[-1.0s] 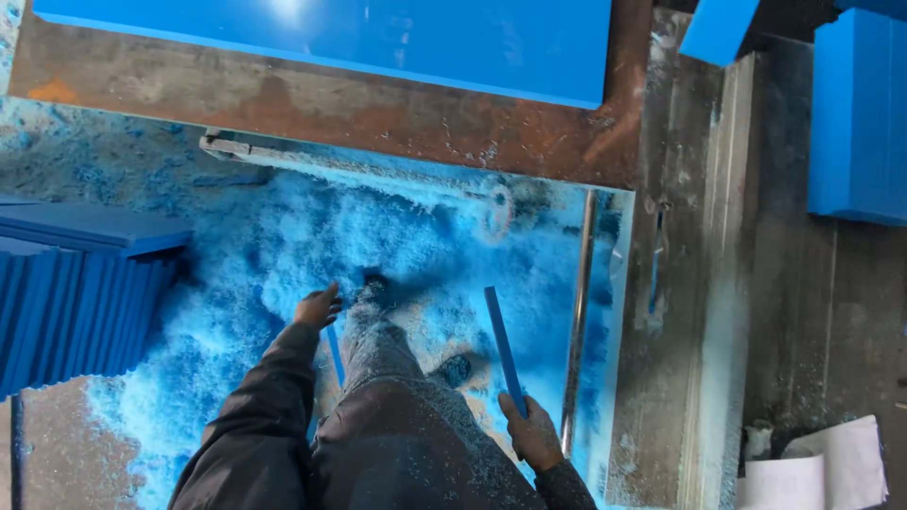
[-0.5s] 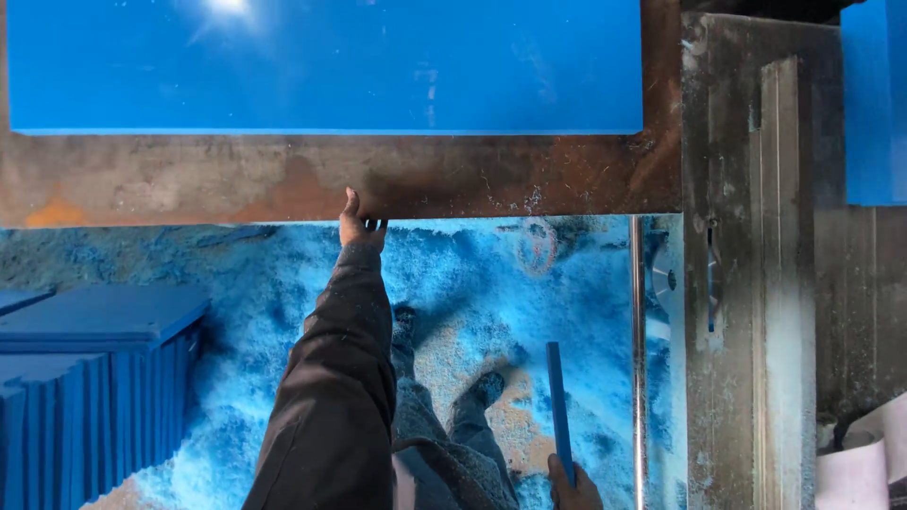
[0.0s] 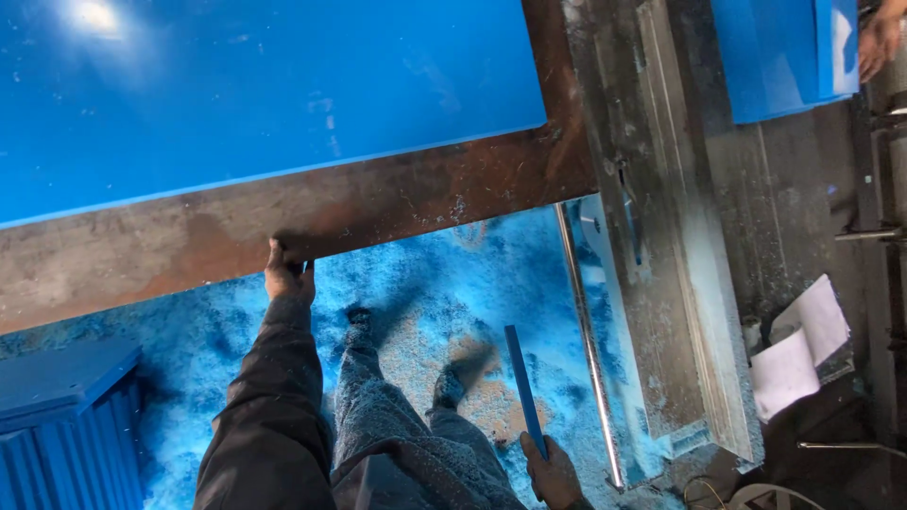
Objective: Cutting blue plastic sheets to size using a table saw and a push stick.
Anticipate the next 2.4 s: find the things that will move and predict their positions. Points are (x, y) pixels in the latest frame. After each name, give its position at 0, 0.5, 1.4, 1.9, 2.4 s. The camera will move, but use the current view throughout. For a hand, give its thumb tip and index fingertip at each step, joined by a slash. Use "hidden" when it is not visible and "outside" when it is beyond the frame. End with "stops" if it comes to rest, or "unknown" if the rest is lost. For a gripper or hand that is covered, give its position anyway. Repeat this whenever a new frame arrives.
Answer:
blue plastic push stick: (526, 394) (577, 393) (541, 465) (515, 461) (512, 465)
rusty metal sliding saw table: (305, 217) (326, 292) outside outside outside
large blue plastic sheet: (262, 85) (318, 141) (327, 394) (338, 488) outside
left hand: (270, 241)/(286, 233) (281, 321)/(289, 309) outside outside outside
right hand: (524, 433)/(530, 455) (571, 440)/(573, 454) outside/(534, 505) outside/(532, 480) outside/(532, 486)

